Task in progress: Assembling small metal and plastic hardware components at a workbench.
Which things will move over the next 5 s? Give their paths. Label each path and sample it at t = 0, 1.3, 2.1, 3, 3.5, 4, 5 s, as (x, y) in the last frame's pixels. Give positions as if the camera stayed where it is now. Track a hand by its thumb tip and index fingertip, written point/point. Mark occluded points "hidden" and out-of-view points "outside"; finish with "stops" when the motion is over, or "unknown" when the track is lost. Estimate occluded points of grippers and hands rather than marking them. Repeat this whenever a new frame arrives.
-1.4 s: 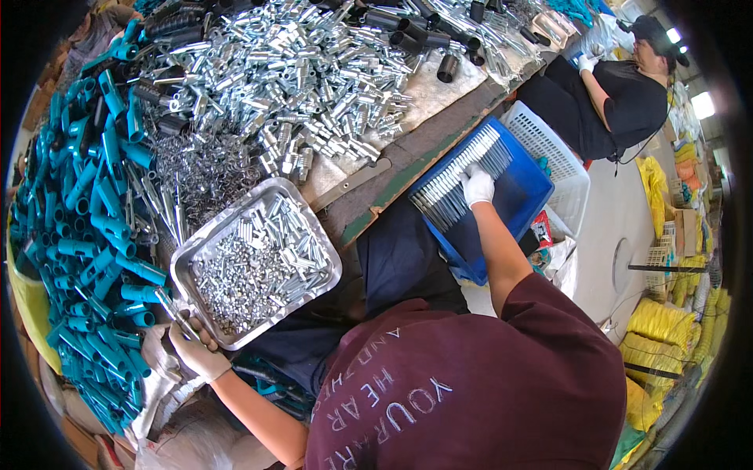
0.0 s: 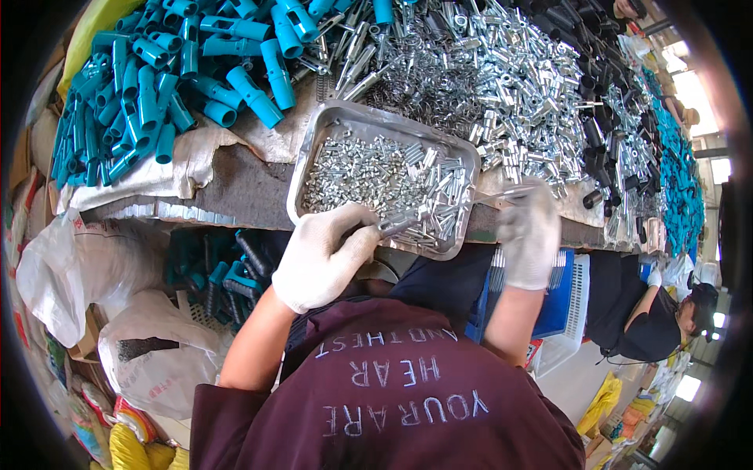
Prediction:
steel tube: (394, 226) (413, 209) hidden (400, 218) (377, 243) hidden hidden
teal slotted plastic sleeve: (278, 73) (278, 73) (280, 73) (468, 199) (430, 229) (423, 229) (381, 171)
left hand: (368, 233)/(373, 237) (393, 223)/(389, 225) (380, 198)/(372, 203) (373, 231)/(371, 234) (374, 219)/(379, 235) (414, 247)/(418, 229) (374, 195)/(371, 178)
right hand: (536, 188)/(522, 180) (454, 189)/(434, 183) (279, 85)/(286, 64) (486, 183)/(488, 176) (451, 214)/(442, 209) (439, 212)/(425, 218) (427, 188)/(438, 183)

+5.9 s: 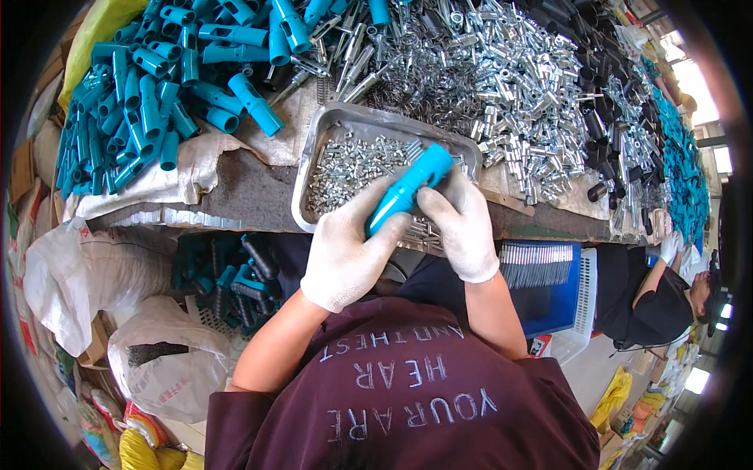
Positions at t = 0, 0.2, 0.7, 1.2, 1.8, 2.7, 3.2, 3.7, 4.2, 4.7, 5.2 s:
steel tube: hidden hidden (457, 253) (443, 269) (441, 272) (442, 276) (462, 270) (462, 283) (483, 257) (499, 235) (489, 225)
teal slotted plastic sleeve: (408, 189) (433, 192) (475, 184) (434, 199) (435, 201) (436, 203) (463, 199) (448, 206) (491, 182) (527, 184) (511, 176)
left hand: (397, 217)/(389, 185) (419, 225)/(421, 206) (403, 192)/(401, 186) (394, 185)/(395, 175) (427, 203)/(414, 205) (436, 211)/(425, 214) (398, 197)/(392, 191) (435, 211)/(424, 213) (473, 252)/(456, 242) (511, 123)/(491, 123) (456, 47)/(441, 40)
right hand: (421, 191)/(418, 173) (441, 197)/(417, 179) (496, 181)/(464, 176) (449, 199)/(426, 198) (448, 207)/(430, 178) (449, 211)/(431, 176) (481, 195)/(454, 189) (469, 196)/(435, 213) (502, 194)/(472, 184) (540, 185)/(517, 179) (519, 176)/(499, 171)

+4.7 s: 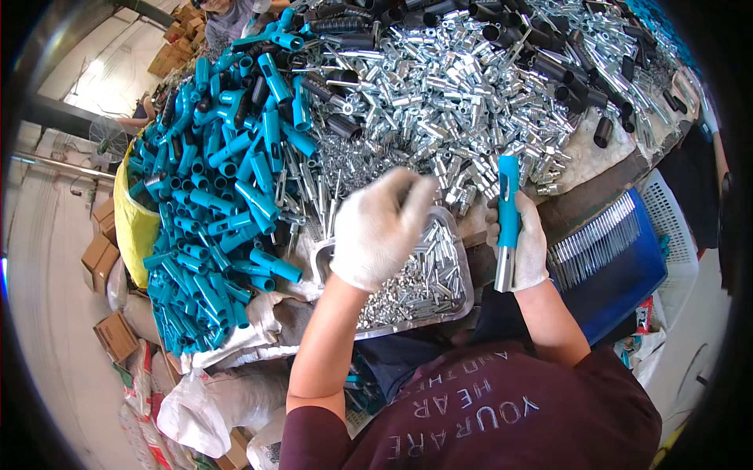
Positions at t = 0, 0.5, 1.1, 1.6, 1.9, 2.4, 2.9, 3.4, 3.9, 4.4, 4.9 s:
steel tube: (505, 269) (490, 267) (478, 262) (489, 265) (491, 268) hidden hidden hidden hidden hidden hidden
teal slotted plastic sleeve: (508, 201) (489, 205) (513, 191) (494, 204) (490, 206) (431, 277) (430, 299) (419, 345) (420, 281) (414, 297) (420, 288)
black plastic collar: (345, 126) (345, 126) (345, 126) (343, 146) (342, 162) (374, 261) (331, 294) (373, 283) (409, 274) (403, 294) (410, 281)
left hand: (426, 185)/(420, 190) (359, 138)/(350, 138) (482, 261)/(461, 253) (365, 137)/(346, 136) (316, 182)/(315, 164) (357, 276)/(337, 237) (313, 284)/(334, 254) (382, 297)/(384, 290) (319, 225)/(307, 233) (325, 295)/(323, 282) (282, 177)/(284, 169)
right hand: (522, 192)/(497, 203) (495, 200)/(476, 207) (531, 188)/(498, 185) (502, 199)/(482, 206) (496, 205)/(480, 210) (437, 297)/(441, 293) (435, 317)/(435, 313) (398, 334)/(398, 333) (417, 277)/(420, 284) (412, 305)/(412, 296) (419, 285)/(414, 287)

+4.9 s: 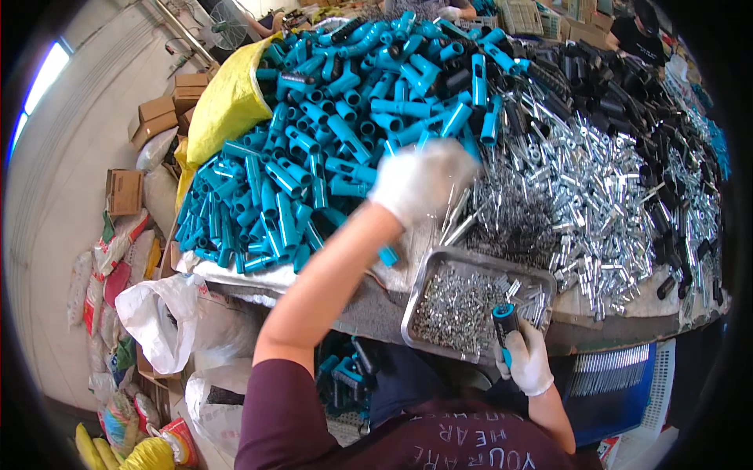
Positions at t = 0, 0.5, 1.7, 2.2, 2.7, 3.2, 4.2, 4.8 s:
teal slotted plastic sleeve: (506, 334) (508, 338) (509, 352) (514, 347) (505, 358) (504, 342) (466, 380) (516, 377)
black plastic collar: (506, 324) (508, 327) (507, 351) (514, 344) (506, 344) (503, 336) (473, 383) (530, 369)
teal angled handle with black grip: hidden hidden (506, 259) (479, 242) (517, 261) (501, 250) (452, 310) (503, 271)
left hand: (468, 173)/(465, 166) (310, 105)/(305, 92) (514, 255)/(502, 205) (489, 238)/(463, 173) (515, 279)/(509, 220) (502, 267)/(481, 251) (472, 233)/(500, 223) (529, 224)/(542, 225)
right hand: (511, 331)/(497, 330) (509, 334)/(498, 337) (495, 363)/(504, 341) (500, 357)/(511, 334) (503, 357)/(499, 342) (493, 349)/(502, 329) (465, 386)/(452, 387) (497, 386)/(484, 380)

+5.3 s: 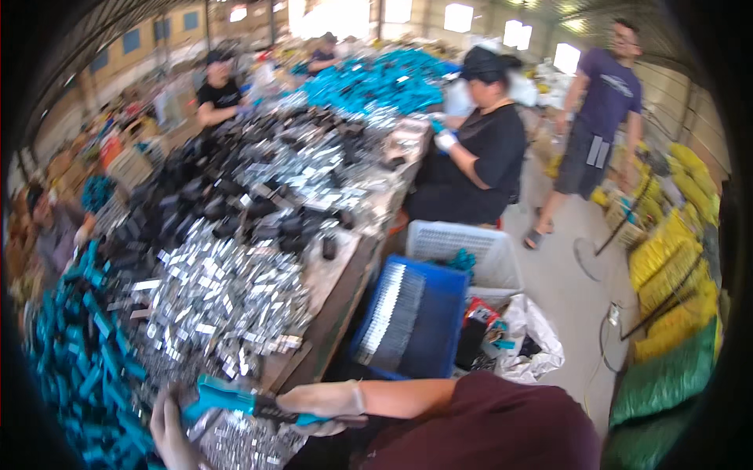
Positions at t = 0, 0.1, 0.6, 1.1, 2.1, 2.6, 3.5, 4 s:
steel tube: hidden hidden hidden (299, 393) (286, 430) (275, 444) (283, 424) (284, 411)
teal slotted plastic sleeve: (300, 416) (304, 431) (292, 446) (313, 345) (310, 393) (298, 406) (311, 381) (319, 364)
black plastic collar: (273, 409) (283, 427) (277, 445) (319, 324) (324, 370) (310, 385) (326, 363) (335, 349)
teal angled handle with black grip: (214, 397) (206, 415) (196, 392) (331, 281) (333, 336) (317, 357) (340, 339) (352, 329)
left hand: (168, 402)/(170, 383) (166, 407)/(161, 384) (192, 416)/(202, 387) (212, 345)/(207, 348) (261, 447)/(287, 458) (265, 466)/(271, 461) (275, 452)/(260, 445) (269, 440)/(259, 434)
right hand: (275, 402)/(281, 433) (289, 432)/(282, 443) (293, 469)/(294, 464) (293, 376)/(285, 381) (298, 431)/(283, 424) (283, 444)/(266, 430) (292, 409)/(282, 400) (296, 383)/(284, 380)

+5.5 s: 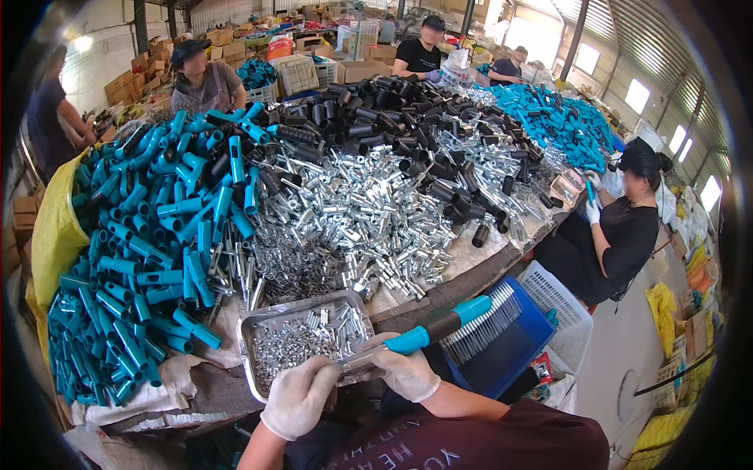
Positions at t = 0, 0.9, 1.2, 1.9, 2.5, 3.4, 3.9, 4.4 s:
steel tube: (362, 358) (368, 388) (369, 339) (408, 341) (395, 304) (393, 304) (386, 336) (390, 359)
teal slotted plastic sleeve: (414, 340) (414, 347) (418, 305) (450, 298) (436, 306) (433, 305) (430, 326) (439, 341)
black plastic collar: (444, 327) (444, 316) (444, 285) (469, 273) (465, 307) (460, 307) (460, 319) (471, 328)
teal angled handle with black grip: (473, 309) (478, 270) (475, 259) (492, 243) (505, 300) (499, 300) (492, 298) (505, 301)
small steel fitting: hidden hidden hidden hidden hidden (354, 240) (361, 342) (364, 370)
left hand: (336, 379)/(333, 368) (380, 409)/(375, 420) (355, 349)/(347, 348) (411, 360)/(397, 368) (360, 253)/(337, 252) (363, 245)/(352, 241) (354, 341)/(348, 340) (358, 358)/(367, 381)
right hand: (381, 351)/(362, 343) (371, 378)/(366, 370) (374, 320)/(374, 322) (412, 315)/(413, 323) (400, 305)/(394, 300) (397, 305)/(393, 295) (391, 340)/(381, 328) (398, 361)/(386, 348)

